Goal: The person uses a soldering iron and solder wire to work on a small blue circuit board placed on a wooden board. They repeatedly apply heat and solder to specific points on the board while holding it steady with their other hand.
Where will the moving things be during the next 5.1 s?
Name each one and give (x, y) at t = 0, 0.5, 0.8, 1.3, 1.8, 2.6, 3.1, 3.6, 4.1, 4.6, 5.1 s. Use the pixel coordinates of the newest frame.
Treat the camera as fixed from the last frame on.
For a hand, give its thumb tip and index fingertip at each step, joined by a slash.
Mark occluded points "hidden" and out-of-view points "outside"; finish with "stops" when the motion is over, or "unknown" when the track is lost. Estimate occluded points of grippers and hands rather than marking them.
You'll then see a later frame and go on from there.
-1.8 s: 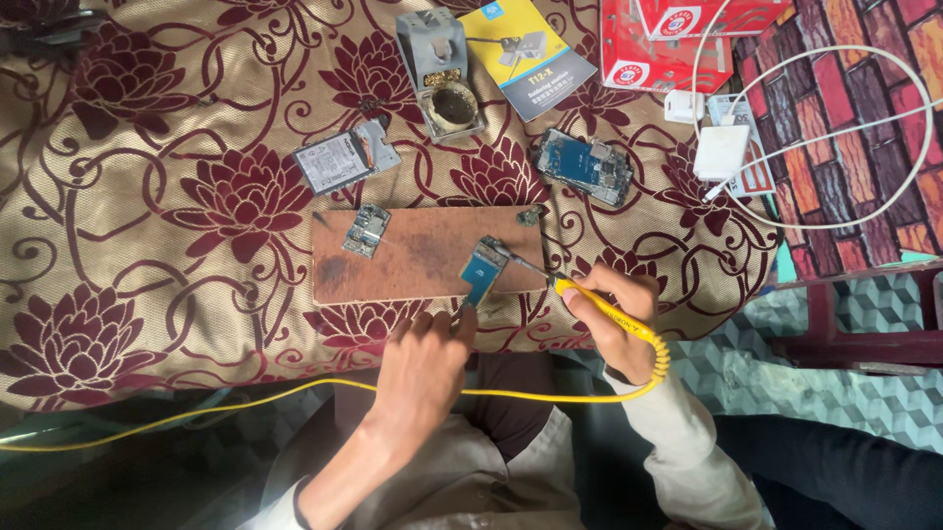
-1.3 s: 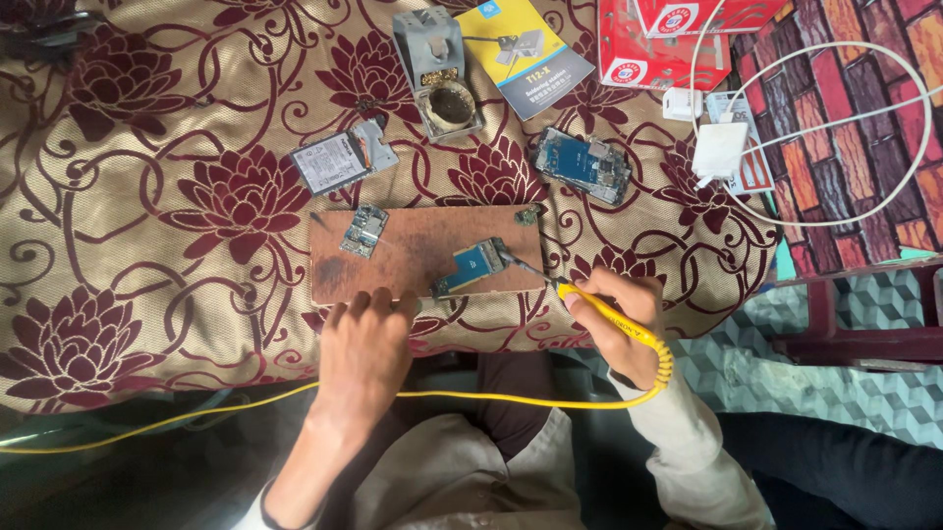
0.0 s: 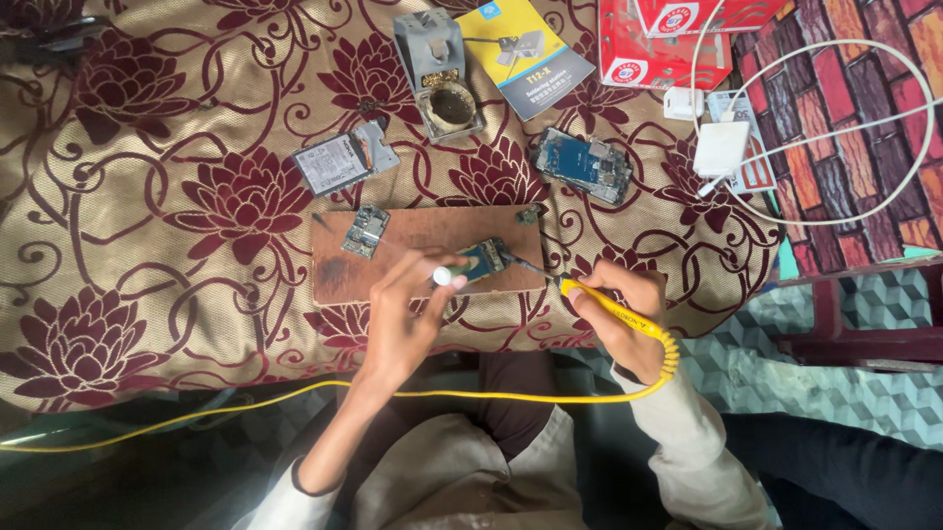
yellow soldering iron: (581, 291) (581, 293) (580, 292) (580, 290) (580, 291) (587, 282) (588, 284) (586, 292) (583, 296) (566, 306) (576, 302)
small blue circuit board: (477, 262) (479, 263) (478, 262) (477, 261) (479, 262) (482, 265) (483, 265) (484, 265) (482, 264) (478, 241) (475, 264)
green screwdriver with white cap: (438, 281) (438, 282) (436, 278) (435, 277) (450, 260) (467, 260) (466, 258) (463, 257) (459, 255) (453, 255) (452, 258)
left hand: (460, 283)/(460, 263) (455, 280)/(457, 261) (453, 276)/(453, 262) (454, 274)/(453, 260) (458, 262)/(461, 244) (463, 271)/(471, 249) (464, 267)/(470, 246) (461, 267)/(467, 248) (460, 262)/(464, 246) (452, 263)/(455, 245) (455, 264)/(455, 246)
right hand: (573, 293)/(587, 287) (572, 296)/(587, 288) (572, 297)/(587, 284) (570, 297)/(586, 284) (572, 296)/(583, 292) (578, 279)/(594, 290) (577, 279)/(593, 288) (578, 283)/(594, 297) (576, 293)/(591, 304) (558, 302)/(565, 311) (568, 304)/(573, 309)

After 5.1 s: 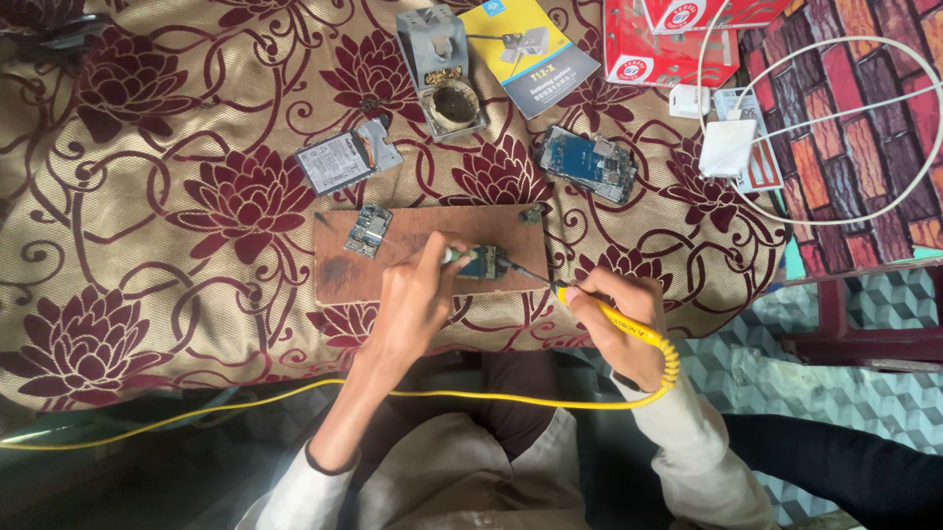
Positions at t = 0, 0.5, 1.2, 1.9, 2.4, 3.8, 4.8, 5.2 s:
yellow soldering iron: (578, 300) (557, 310) (548, 318) (551, 309) (554, 305) (548, 303) (562, 287) (559, 285)
small blue circuit board: (476, 262) (458, 273) (447, 258) (449, 260) (451, 264) (454, 248) stops
green screwdriver with white cap: (452, 256) (435, 263) (426, 260) (427, 260) (429, 261) (427, 250) stops
left hand: (455, 263)/(456, 245) (437, 269)/(439, 254) (427, 267)/(430, 249) (432, 266)/(429, 251) (423, 269)/(433, 250) (426, 256)/(431, 236) stops
right hand: (569, 302)/(574, 308) (551, 304)/(565, 314) (541, 313)/(551, 325) (546, 304)/(556, 316) (547, 299)/(558, 308) (540, 300)/(549, 309) (551, 280)/(562, 290) (548, 280)/(563, 292)

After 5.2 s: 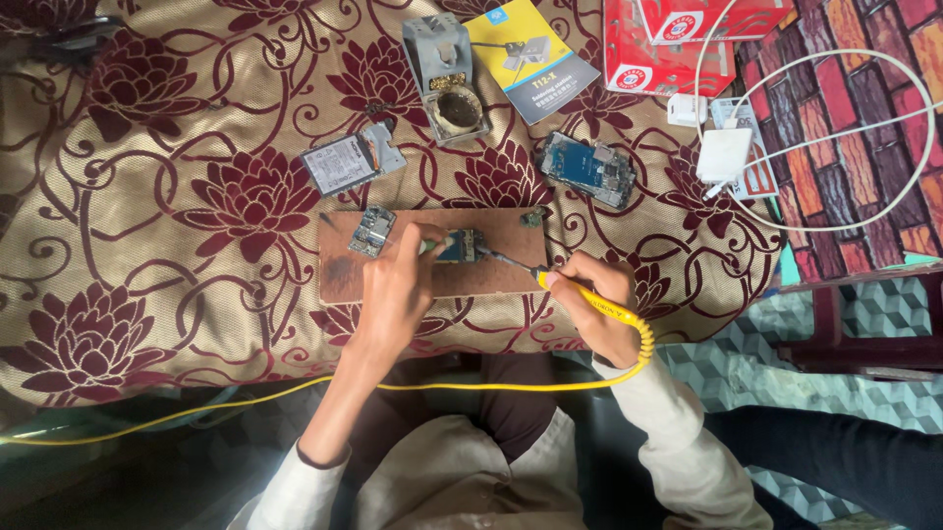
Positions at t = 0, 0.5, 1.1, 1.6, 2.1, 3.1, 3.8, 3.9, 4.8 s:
yellow soldering iron: (558, 284) (559, 281) (566, 290) (567, 287) (568, 286) (571, 286) (583, 272) (581, 276) (570, 281)
right hand: (548, 279)/(562, 291) (552, 275)/(562, 287) (560, 285)/(571, 297) (562, 281)/(574, 293) (561, 280)/(576, 294) (565, 278)/(579, 291) (584, 266)/(589, 281) (577, 268)/(584, 283) (567, 275)/(574, 286)

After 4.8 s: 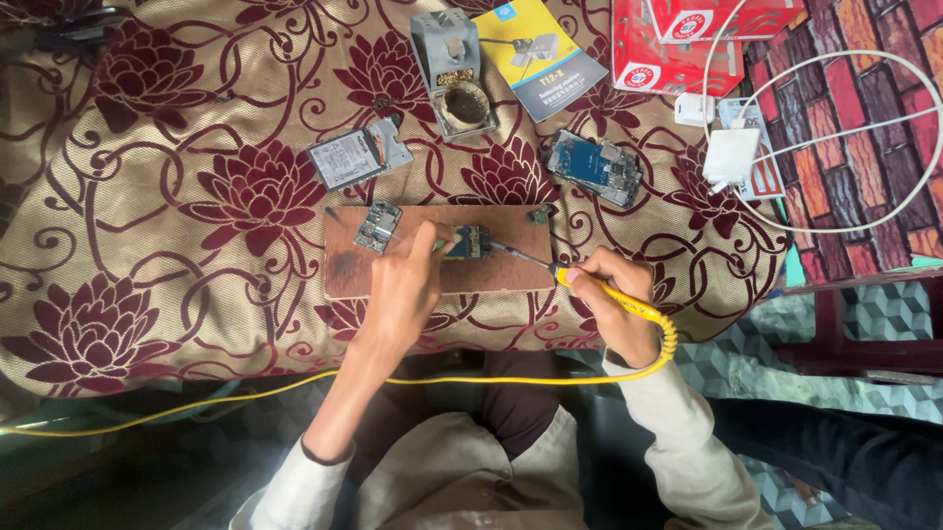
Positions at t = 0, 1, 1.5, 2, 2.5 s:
right hand: (574, 275)/(580, 287) (561, 267)/(565, 277) (573, 264)/(574, 271) stops

